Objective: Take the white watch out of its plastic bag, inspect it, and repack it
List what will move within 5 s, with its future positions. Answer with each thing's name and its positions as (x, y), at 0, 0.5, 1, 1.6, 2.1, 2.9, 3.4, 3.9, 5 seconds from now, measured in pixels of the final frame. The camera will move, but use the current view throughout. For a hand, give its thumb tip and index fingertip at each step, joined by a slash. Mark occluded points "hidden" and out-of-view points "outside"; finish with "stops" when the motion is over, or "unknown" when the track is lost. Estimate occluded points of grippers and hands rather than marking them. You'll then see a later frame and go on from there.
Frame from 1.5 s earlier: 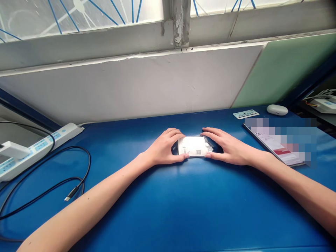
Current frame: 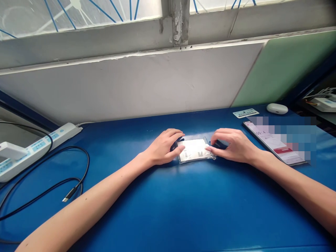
clear plastic bag with white label and white watch inside: (195, 150) (193, 147) (192, 145) stops
left hand: (185, 149)/(186, 137) (186, 158)/(189, 141) (189, 158)/(188, 139) (187, 158)/(187, 141) (187, 157)/(187, 142) (186, 157)/(187, 142) (186, 157)/(188, 142) (185, 157)/(188, 142) (184, 154)/(188, 137)
right hand: (207, 148)/(210, 147) (205, 156)/(198, 138) (206, 147)/(198, 137) (205, 144)/(197, 138) (209, 144)/(196, 138) (206, 142)/(197, 141) (205, 141)/(198, 141) (207, 140)/(198, 140) (207, 146)/(201, 138)

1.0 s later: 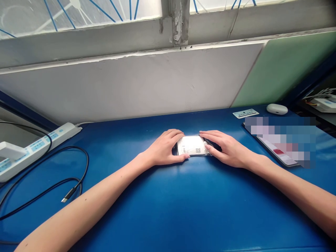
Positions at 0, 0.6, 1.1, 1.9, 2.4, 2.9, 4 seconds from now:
left hand: (188, 159)/(188, 139) (187, 158)/(187, 141) (186, 157)/(187, 142) (186, 157)/(187, 142) (186, 157)/(187, 142) (185, 158)/(187, 142) (183, 154)/(187, 137)

